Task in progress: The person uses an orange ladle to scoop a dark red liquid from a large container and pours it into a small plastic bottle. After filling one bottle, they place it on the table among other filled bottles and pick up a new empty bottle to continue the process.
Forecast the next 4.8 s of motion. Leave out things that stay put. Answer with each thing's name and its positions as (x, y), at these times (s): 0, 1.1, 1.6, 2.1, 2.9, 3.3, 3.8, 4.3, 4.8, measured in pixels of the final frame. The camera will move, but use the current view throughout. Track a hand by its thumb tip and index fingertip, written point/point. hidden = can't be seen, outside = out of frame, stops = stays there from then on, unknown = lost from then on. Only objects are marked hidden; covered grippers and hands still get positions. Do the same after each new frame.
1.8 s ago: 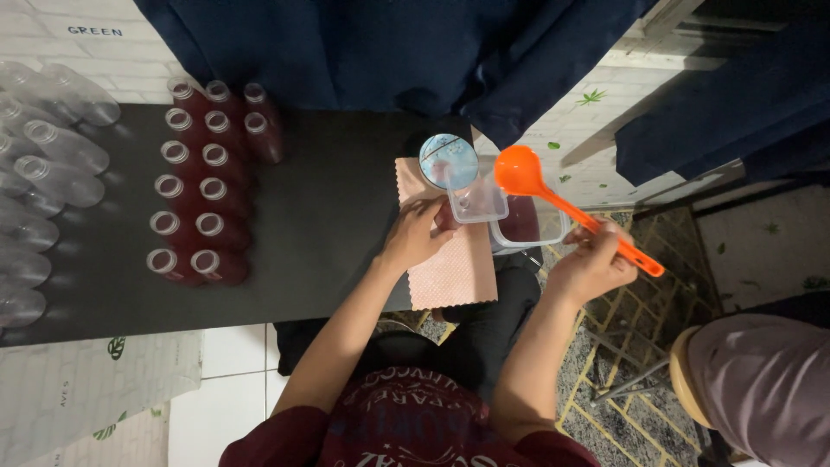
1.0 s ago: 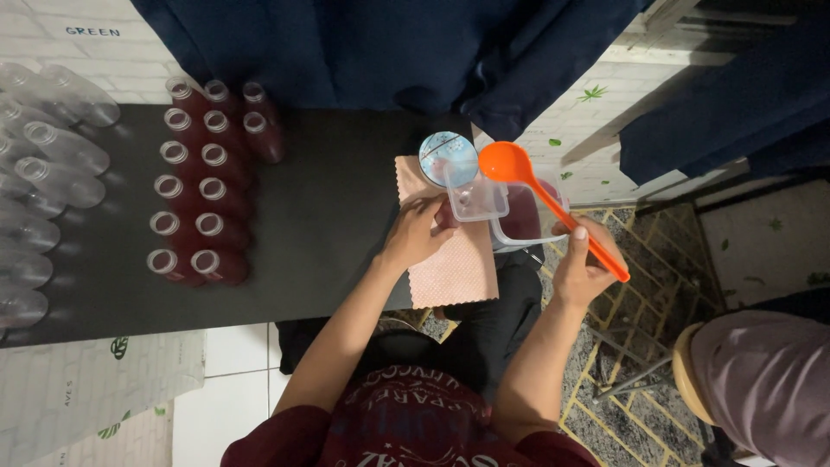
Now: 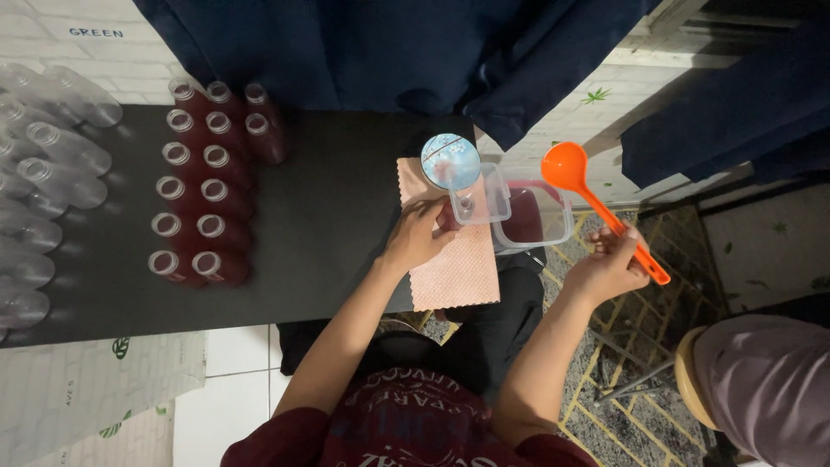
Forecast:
orange ladle: (598, 205) (511, 166) stops
clear square plastic funnel: (479, 195) (479, 195) (481, 192) (509, 179) (461, 144) (436, 150) (452, 155) stops
small plastic bottle: (449, 215) (449, 218) (451, 215) (456, 214) (456, 214) (457, 211) (452, 210) (405, 198) (364, 187)
left hand: (455, 234)/(450, 198) (456, 236)/(449, 200) (458, 235)/(452, 197) (457, 234)/(450, 199) (462, 234)/(451, 200) (460, 233)/(449, 200) (457, 233)/(448, 199) (414, 215)/(395, 186) (371, 207)/(347, 180)
right hand: (630, 228)/(622, 224) (565, 174)/(608, 176) (485, 229)/(474, 146) (503, 224)/(499, 133) (464, 178)/(462, 106) (442, 183)/(438, 112) (455, 157)/(473, 100) (434, 194)/(439, 185) (370, 196)/(374, 173)

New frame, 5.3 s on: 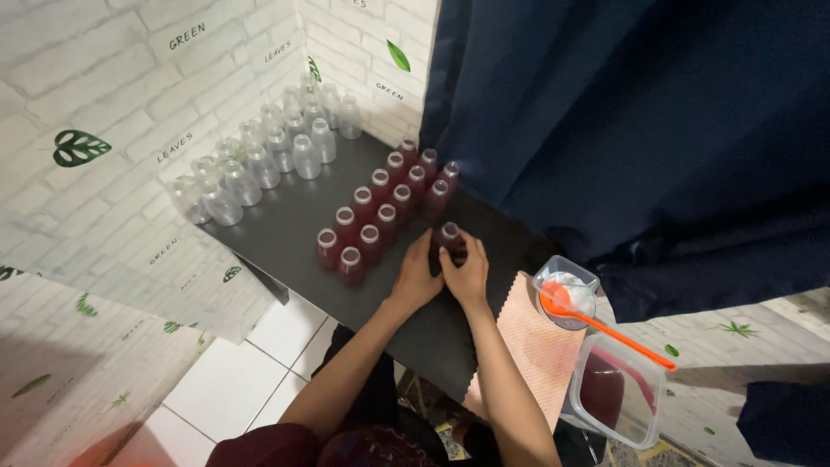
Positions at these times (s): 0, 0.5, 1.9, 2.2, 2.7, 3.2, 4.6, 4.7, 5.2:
small plastic bottle: (447, 243) (434, 220) (426, 211) (436, 207) stops
small plastic bottle: (306, 157) (306, 157) (306, 157) (306, 157) (306, 157) (306, 157) (306, 167) (310, 163) (341, 147)
left hand: (446, 270)/(432, 229) (436, 261)/(417, 220) (432, 263)/(421, 223) (432, 263)/(422, 223) (432, 263)/(422, 223) (433, 260)/(428, 228) (312, 153)/(315, 145) (319, 154)/(318, 139) (362, 144)/(349, 120)
right hand: (443, 249)/(458, 231) (432, 232)/(449, 219) (430, 236)/(432, 236) (430, 237)/(432, 236) (432, 236)/(432, 235) (438, 232)/(436, 231) (349, 174)/(346, 146) (350, 174)/(350, 146) (364, 172)/(372, 139)

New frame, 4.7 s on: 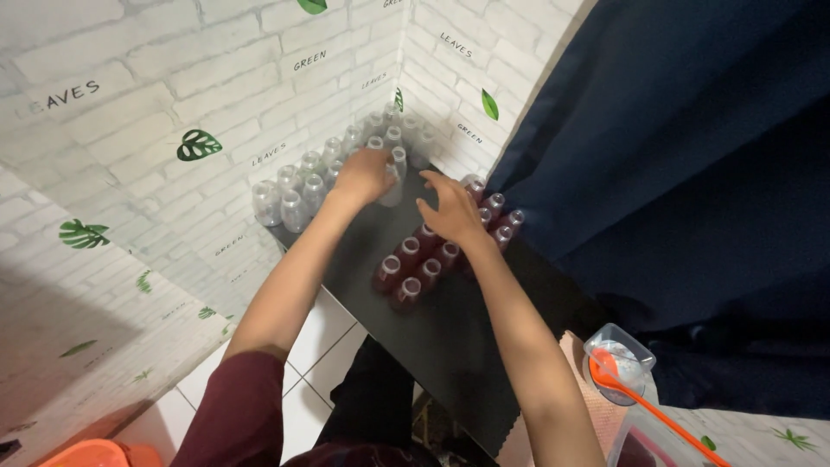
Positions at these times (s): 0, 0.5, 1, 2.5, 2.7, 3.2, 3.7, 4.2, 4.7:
orange ladle: (651, 407) (651, 407) (651, 407) (651, 407) (651, 407) (651, 407) (651, 407) (651, 407) (679, 414)
clear square plastic funnel: (619, 354) (619, 354) (619, 354) (668, 361) (695, 381) (656, 404) (621, 394) (651, 422) (651, 422)
small plastic bottle: (388, 185) (434, 183) (495, 207) (568, 387) (569, 387) (574, 388) (563, 391) stops
left hand: (389, 176)/(390, 162) (444, 178)/(434, 153) (512, 223)/(507, 183) (573, 408)/(588, 369) (572, 407)/(587, 370) (570, 407)/(585, 371) (564, 408)/(579, 373) (570, 408)/(576, 372) (577, 414)/(581, 379)
right hand: (419, 201)/(423, 175) (433, 201)/(447, 172) (491, 234)/(508, 200) (646, 394)/(654, 394) (671, 419)/(680, 421) (647, 441)/(658, 449) (608, 434)/(645, 438) (683, 427)/(677, 430) (723, 441)/(702, 429)

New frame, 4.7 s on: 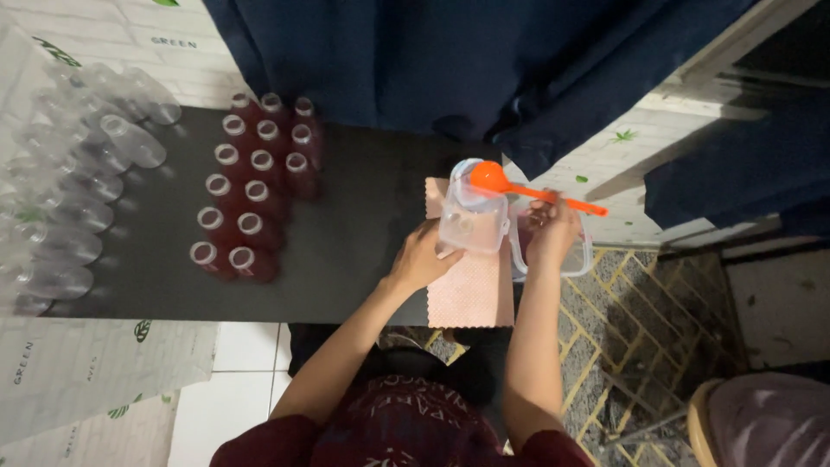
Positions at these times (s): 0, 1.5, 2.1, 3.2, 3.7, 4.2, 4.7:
orange ladle: (532, 192) (564, 236) (572, 237) (576, 224) (589, 227) (597, 230) (610, 237)
small plastic bottle: (449, 241) (480, 243) stops
left hand: (462, 251)/(451, 222) (497, 253)/(490, 219) (496, 257)/(493, 220) (497, 250)/(488, 216) (496, 253)/(490, 217) (498, 254)/(486, 226) (500, 258)/(493, 215)
right hand: (562, 193)/(547, 194) (554, 234)/(559, 240) (558, 232)/(561, 232) (582, 225)/(575, 235) (611, 232)/(597, 236) (616, 233)/(604, 238) (631, 239)/(616, 243)

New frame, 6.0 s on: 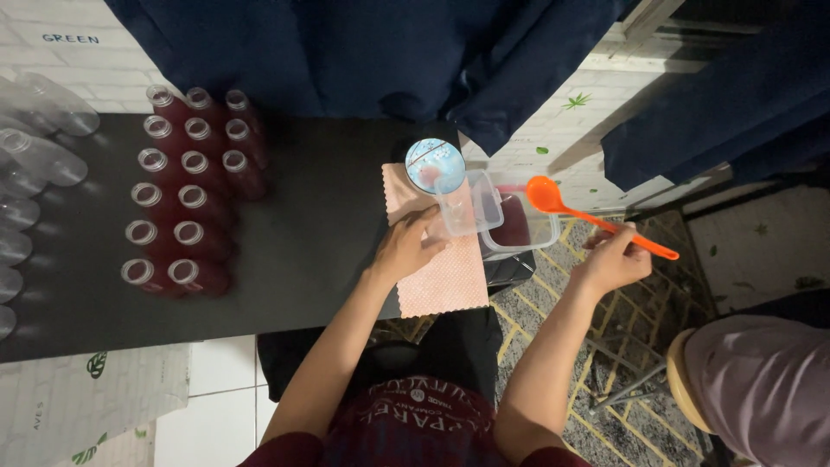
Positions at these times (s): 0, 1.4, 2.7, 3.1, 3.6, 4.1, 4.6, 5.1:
orange ladle: (593, 219) (535, 213) (540, 211) (537, 210) (596, 199) (527, 202) (511, 207) (524, 205)
right hand: (628, 225)/(612, 230) (580, 214)/(563, 220) (583, 228)/(572, 227) (571, 228)/(569, 228) (626, 205)/(622, 212) (535, 196)/(535, 209) (497, 213)/(505, 222) (519, 206)/(522, 216)

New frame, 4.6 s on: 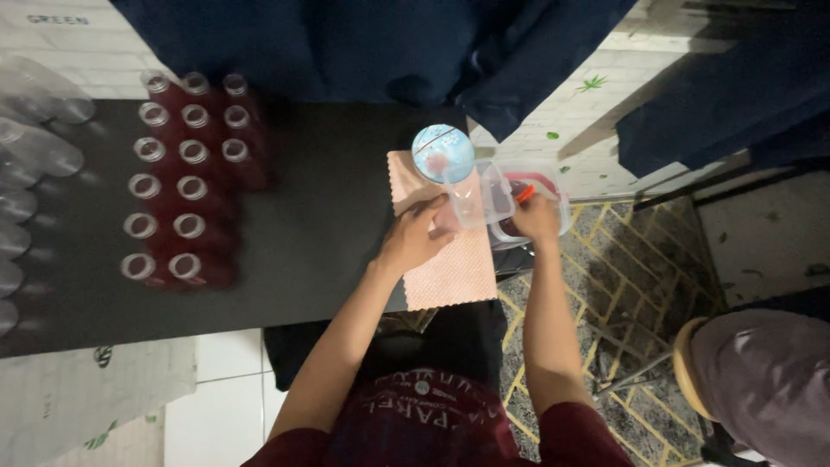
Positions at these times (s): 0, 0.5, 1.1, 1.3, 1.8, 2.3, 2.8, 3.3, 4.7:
orange ladle: (523, 196) (536, 194) (544, 195) (548, 194) (565, 200) (588, 208) (623, 209) (574, 206) (559, 200)
right hand: (507, 201)/(516, 211) (531, 194)/(534, 205) (560, 193)/(550, 201) (570, 194)/(557, 201) (586, 204)/(578, 207) (614, 215)/(603, 218) (657, 222)/(643, 221) (615, 215)/(601, 218) (602, 222)/(591, 214)

